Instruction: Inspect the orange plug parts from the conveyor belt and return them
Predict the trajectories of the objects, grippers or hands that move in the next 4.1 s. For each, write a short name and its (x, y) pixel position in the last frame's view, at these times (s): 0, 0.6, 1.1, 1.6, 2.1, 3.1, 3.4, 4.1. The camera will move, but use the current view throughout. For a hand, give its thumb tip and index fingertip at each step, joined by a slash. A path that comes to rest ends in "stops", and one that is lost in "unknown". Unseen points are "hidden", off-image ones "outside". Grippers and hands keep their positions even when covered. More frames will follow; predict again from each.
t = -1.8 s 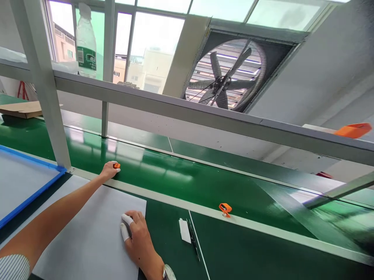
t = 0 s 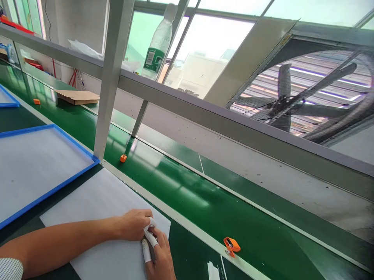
orange plug part: (232, 245) (232, 245) (232, 245) (232, 245) (232, 245) (176, 231) (154, 242) (143, 236)
left hand: (143, 230)/(149, 232) (143, 231)/(149, 234) (148, 226)/(148, 234) (149, 225)/(150, 233) (166, 212)/(163, 215) (159, 218)/(161, 217) (148, 241)/(152, 238) (144, 237)/(150, 233)
right hand: (151, 245)/(144, 229) (148, 246)/(142, 235) (147, 246)/(142, 239) (146, 245)/(142, 238) (143, 244)/(141, 238) (160, 233)/(162, 223) (151, 242)/(155, 227) (149, 245)/(150, 231)

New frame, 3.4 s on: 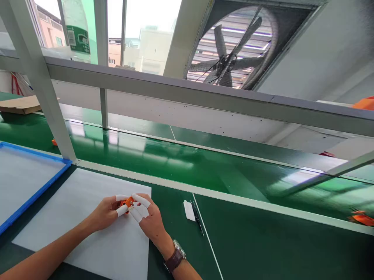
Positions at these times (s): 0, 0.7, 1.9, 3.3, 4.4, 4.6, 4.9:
orange plug part: (128, 204) (123, 205) (126, 207) (124, 202) (117, 158) stops
left hand: (130, 208)/(134, 205) (126, 206)/(132, 201) (126, 206)/(133, 198) (125, 207)/(127, 195) (133, 194)/(138, 192) (131, 198)/(136, 199) (130, 199)/(135, 202)
right hand: (133, 207)/(132, 195) (132, 210)/(129, 200) (131, 206)/(130, 196) (134, 208)/(128, 203) stops

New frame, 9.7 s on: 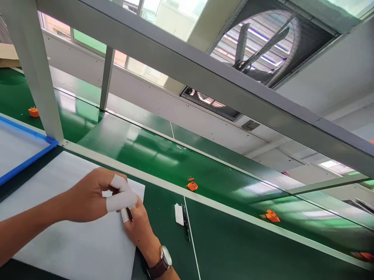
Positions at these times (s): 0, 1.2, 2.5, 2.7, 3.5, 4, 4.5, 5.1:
orange plug part: (192, 186) (192, 186) (153, 195) (130, 211) (117, 203) (121, 202) (123, 203) (124, 205)
right hand: (125, 207)/(120, 201) (125, 208)/(121, 201) (128, 205)/(123, 199) (134, 201)/(131, 190) (124, 211)/(122, 200) (124, 208)/(124, 193) (129, 206)/(126, 192) (130, 202)/(124, 196)

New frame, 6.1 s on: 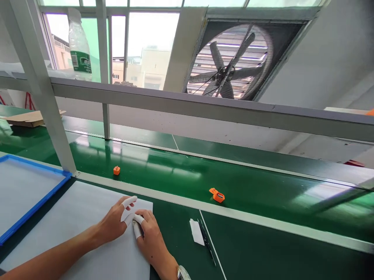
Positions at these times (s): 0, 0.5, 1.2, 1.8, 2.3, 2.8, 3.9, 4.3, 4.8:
orange plug part: (218, 196) (218, 196) (218, 196) (218, 196) (218, 196) (218, 196) (159, 181) (134, 219) (119, 226)
left hand: (129, 214)/(137, 199) (123, 232)/(143, 223) (122, 230)/(136, 222) (122, 227)/(140, 214) (121, 224)/(139, 213) (124, 220)/(139, 211) (157, 180)/(157, 178) (130, 216)/(135, 219) (123, 225)/(129, 221)
right hand: (141, 225)/(131, 218) (142, 227)/(131, 219) (145, 231)/(133, 217) (139, 229)/(129, 216) (138, 227)/(130, 217) (138, 226)/(130, 216) (137, 229)/(131, 219) (138, 218)/(138, 204) (127, 231)/(124, 222)

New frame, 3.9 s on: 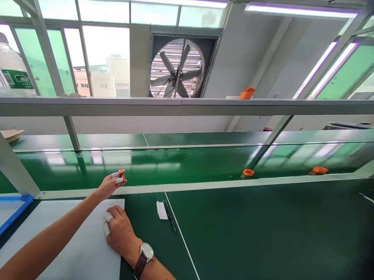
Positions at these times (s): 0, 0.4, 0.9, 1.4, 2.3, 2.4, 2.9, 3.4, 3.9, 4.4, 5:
orange plug part: (121, 177) (93, 213) (84, 228) (87, 223) (90, 223) (89, 222) (89, 224) (89, 224) (85, 219) (94, 178) (85, 178)
left hand: (125, 178)/(126, 176) (96, 215)/(102, 217) (92, 227)/(100, 222) (91, 226)/(100, 218) (94, 227)/(102, 217) (94, 225)/(101, 216) (93, 229)/(102, 217) (93, 226)/(102, 216) (93, 227)/(96, 215) (100, 177)/(99, 175) (101, 218)/(108, 213)
right hand: (110, 228)/(104, 221) (105, 216)/(104, 203) (96, 231)/(91, 223) (98, 229)/(94, 221) (101, 223)/(100, 214) (105, 220)/(102, 214) (100, 228)/(101, 214) (100, 223)/(102, 213) (105, 223)/(100, 219) (107, 224)/(100, 222) (110, 225)/(99, 223)

